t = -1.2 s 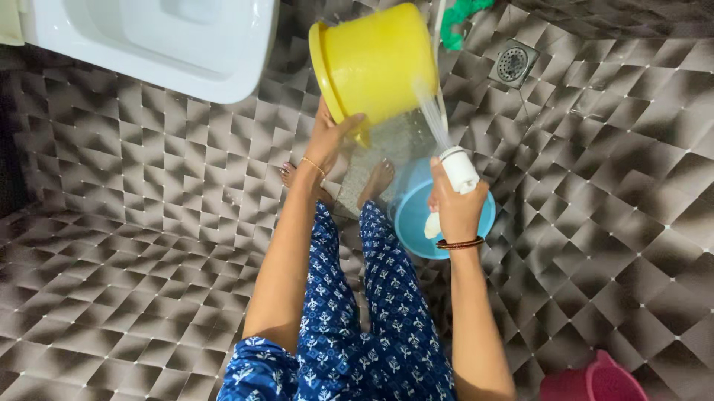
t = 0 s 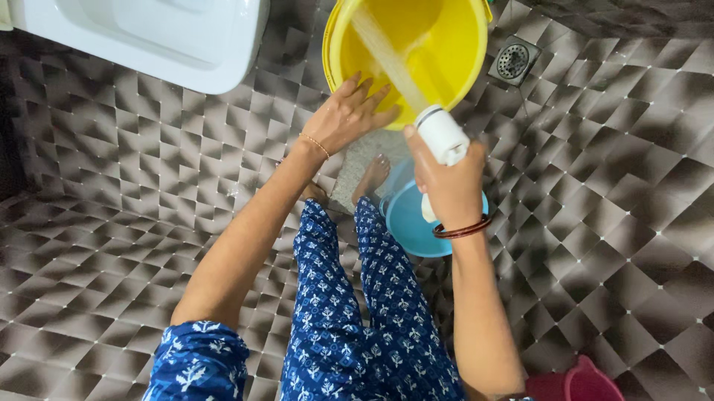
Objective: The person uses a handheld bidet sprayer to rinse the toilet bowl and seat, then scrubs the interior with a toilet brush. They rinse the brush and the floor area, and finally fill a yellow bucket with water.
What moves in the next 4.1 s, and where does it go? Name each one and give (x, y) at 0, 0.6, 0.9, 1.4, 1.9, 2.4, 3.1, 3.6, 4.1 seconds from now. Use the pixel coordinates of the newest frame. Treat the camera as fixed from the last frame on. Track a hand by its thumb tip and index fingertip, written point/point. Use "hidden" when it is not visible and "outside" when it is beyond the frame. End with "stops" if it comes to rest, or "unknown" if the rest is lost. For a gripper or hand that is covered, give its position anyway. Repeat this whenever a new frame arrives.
yellow plastic bucket: (406, 53) (391, 49) (379, 50) (287, 59) (78, 16) (133, 2) (366, 48) (329, 54) (305, 55)
white handheld bidet sprayer: (442, 145) (459, 118) (462, 154) (454, 185) (371, 174) (324, 166) (414, 140) (342, 157) (351, 157)
left hand: (369, 114)/(394, 103) (355, 110)/(380, 96) (348, 110)/(363, 103) (266, 118)/(247, 92) outside/(8, 8) (93, 21)/outside (348, 41)/(342, 21) (301, 91)/(319, 83) (267, 93)/(293, 86)
right hand: (410, 134)/(420, 157) (430, 104)/(445, 115) (434, 140)/(443, 162) (421, 172)/(428, 191) (343, 163)/(350, 179) (292, 155)/(306, 162) (390, 118)/(391, 139) (317, 139)/(326, 151) (326, 142)/(329, 160)

